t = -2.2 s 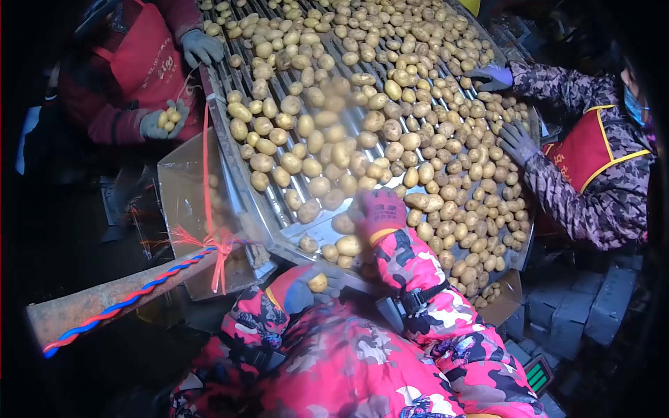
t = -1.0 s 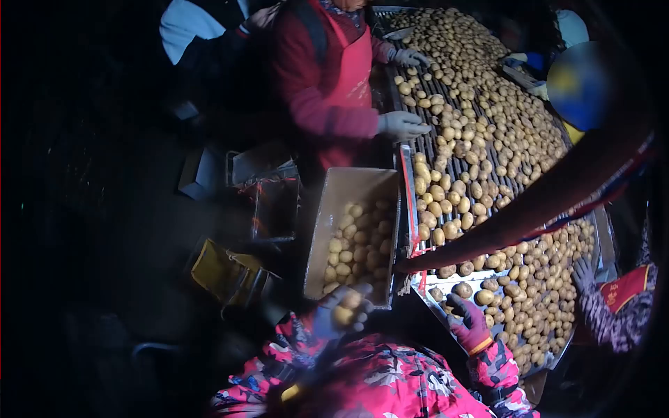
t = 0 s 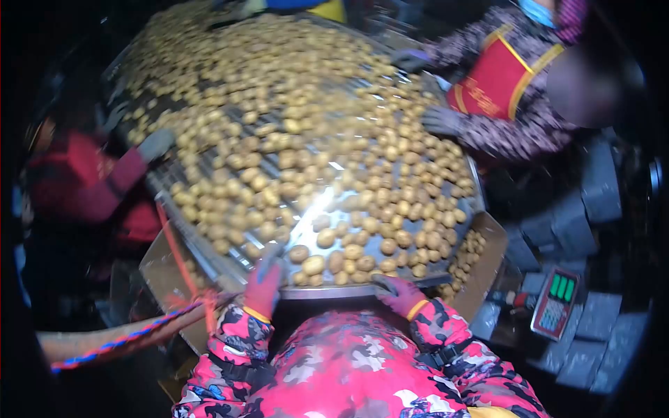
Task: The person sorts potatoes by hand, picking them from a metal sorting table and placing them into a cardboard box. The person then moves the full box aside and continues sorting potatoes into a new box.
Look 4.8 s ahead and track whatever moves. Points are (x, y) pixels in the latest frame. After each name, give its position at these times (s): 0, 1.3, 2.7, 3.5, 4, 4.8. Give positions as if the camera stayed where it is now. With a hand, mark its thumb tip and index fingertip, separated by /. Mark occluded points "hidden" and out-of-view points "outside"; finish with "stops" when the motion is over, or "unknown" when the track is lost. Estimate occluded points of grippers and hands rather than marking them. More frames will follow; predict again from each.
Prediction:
round brownish potato: hidden hidden hidden (270, 287) (234, 352) hidden
left hand: (280, 264)/(279, 247) (275, 253)/(268, 229) (274, 286)/(275, 280) (246, 268)/(274, 261) (222, 338)/(233, 330) (282, 277)/(293, 273)
right hand: (379, 297)/(376, 278) (382, 194)/(385, 176) (364, 202)/(360, 176) (347, 201)/(347, 175) (363, 267)/(359, 247) (405, 295)/(409, 276)

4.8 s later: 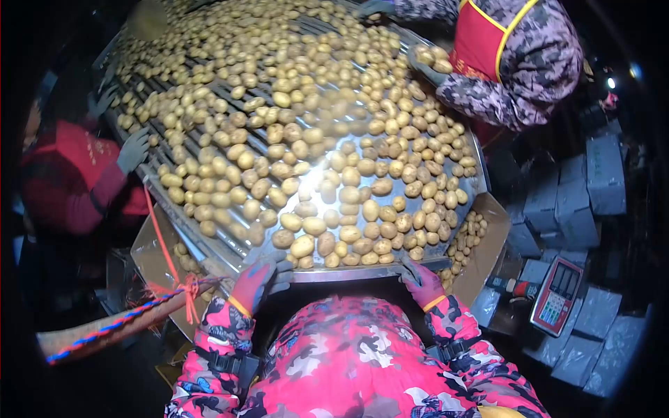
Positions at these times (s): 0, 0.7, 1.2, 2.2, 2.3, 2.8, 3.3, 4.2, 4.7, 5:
left hand: (269, 261)/(283, 255) (272, 244)/(286, 250) (266, 246)/(283, 255) (286, 211)/(277, 193) (272, 231)/(262, 205) (267, 240)/(257, 215) stops
right hand: (403, 280)/(408, 259) (405, 265)/(405, 245) (359, 223)/(363, 200) (443, 262)/(441, 251) (440, 260)/(439, 249) (405, 240)/(405, 224) (399, 220)/(394, 194) (375, 221)/(376, 196) (367, 197)/(361, 178) (367, 215)/(361, 195)

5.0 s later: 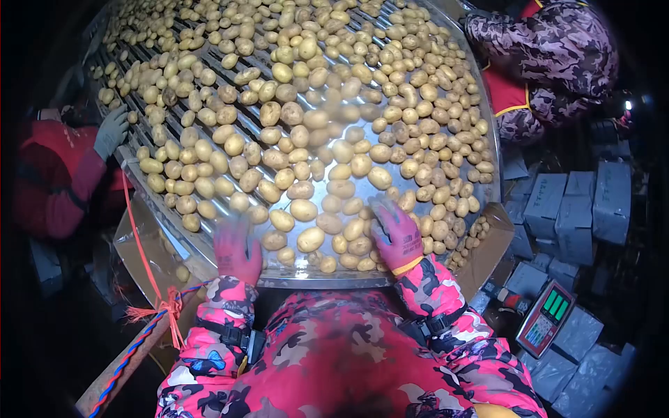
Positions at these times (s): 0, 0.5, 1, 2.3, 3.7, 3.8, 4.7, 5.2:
oval tan potato: hidden hidden hidden hidden hidden hidden (227, 270) (227, 348)
left hand: (252, 241)/(245, 217) (255, 243)/(246, 218) (256, 242)/(245, 217) (224, 288)/(233, 263) (228, 231)/(205, 211) (228, 233)/(204, 210) (207, 253)/(229, 226) (212, 339)/(234, 330)
right hand: (372, 227)/(368, 204) (364, 273)/(352, 254) (363, 248)/(351, 226) (371, 285)/(368, 260) (215, 111)/(210, 89) (215, 112)/(213, 92) (242, 199)/(239, 170) (301, 261)/(296, 241)

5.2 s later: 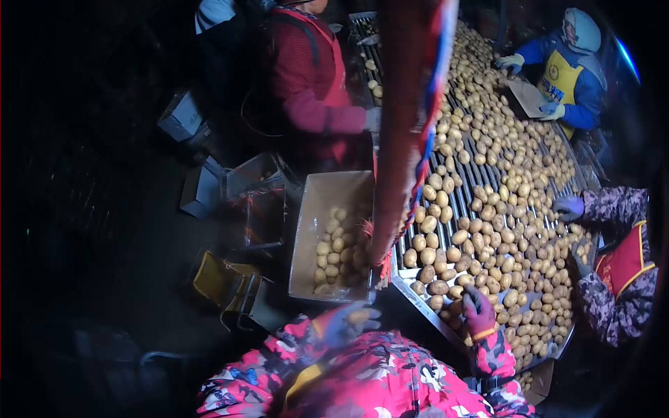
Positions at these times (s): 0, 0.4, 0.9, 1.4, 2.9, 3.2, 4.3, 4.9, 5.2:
small yellow potato: hidden hidden hidden hidden (557, 170) hidden hidden hidden (539, 206)
left hand: (361, 300)/(376, 309) (291, 229)/(297, 225) (453, 298)/(466, 273) (440, 278)/(448, 249) (439, 258)/(433, 230) (441, 259)/(437, 230) (441, 258)/(438, 229) (442, 260)/(438, 230) (443, 265)/(441, 233)
right hand: (466, 300)/(468, 288) (459, 329)/(465, 312) (477, 364)/(488, 350) (501, 324)/(510, 307) (562, 161)/(557, 157) (514, 200)/(515, 193) (544, 210)/(533, 200) (522, 193)/(527, 185) (526, 221)/(529, 202)

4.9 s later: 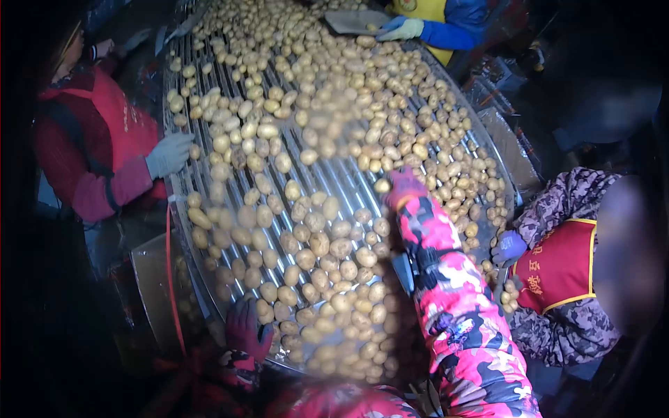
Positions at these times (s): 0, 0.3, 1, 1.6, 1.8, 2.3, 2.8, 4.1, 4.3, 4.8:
small yellow potato: hidden (383, 266) (477, 385) hidden hidden hidden hidden hidden hidden hidden
oval pale yellow potato: (373, 267) (360, 283) (294, 399) (202, 377) (99, 323) hidden hidden hidden hidden hidden
left hand: (272, 331)/(253, 301) (274, 336)/(254, 309) (299, 417)/(306, 374) (189, 364)/(199, 362) (107, 344)/(111, 337) (249, 377)/(264, 365) (327, 307)/(322, 277) (271, 329)/(266, 306) stops
right hand: (379, 195)/(389, 178) (361, 292)/(361, 268) (487, 385)/(489, 372) (378, 349)/(379, 337) (361, 365)/(361, 353) (395, 400)/(397, 390) (399, 402)/(399, 395) (354, 322)/(357, 302) (330, 285)/(344, 265) (319, 275)/(326, 254)

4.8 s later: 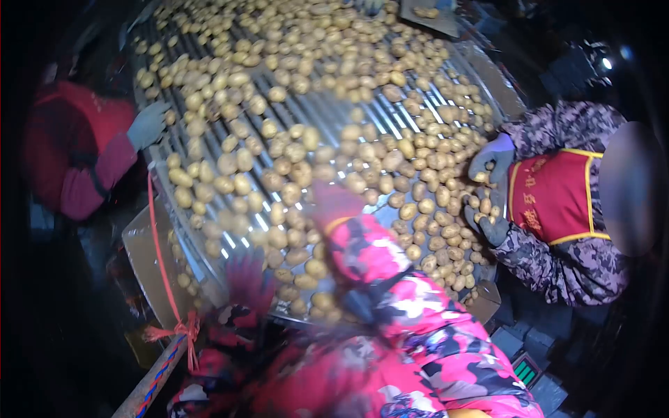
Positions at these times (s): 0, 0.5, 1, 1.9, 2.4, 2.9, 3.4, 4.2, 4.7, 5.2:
oval golden potato: hidden (353, 295) (393, 350) (399, 347) (403, 340) hidden hidden hidden hidden hidden
yellow-brown potato: hidden hidden hidden hidden hidden hidden (394, 330) (93, 299) hidden hidden
left hand: (271, 279)/(259, 249) (299, 293)/(290, 262) (391, 359)/(390, 352) (401, 353)/(412, 335) (380, 309)/(375, 303) (275, 337)/(276, 325) (338, 348)/(348, 339) (101, 324)/(110, 308) (283, 310)/(274, 281) (325, 289)/(327, 294)
right hand: (310, 209)/(315, 185) (347, 311)/(355, 279) (383, 362)/(400, 338) (389, 374)/(382, 360) (399, 357)/(391, 339) (423, 333)/(435, 317) (392, 343)/(398, 320) (351, 323)/(353, 307) (395, 341)/(403, 324) (451, 256)/(469, 233)

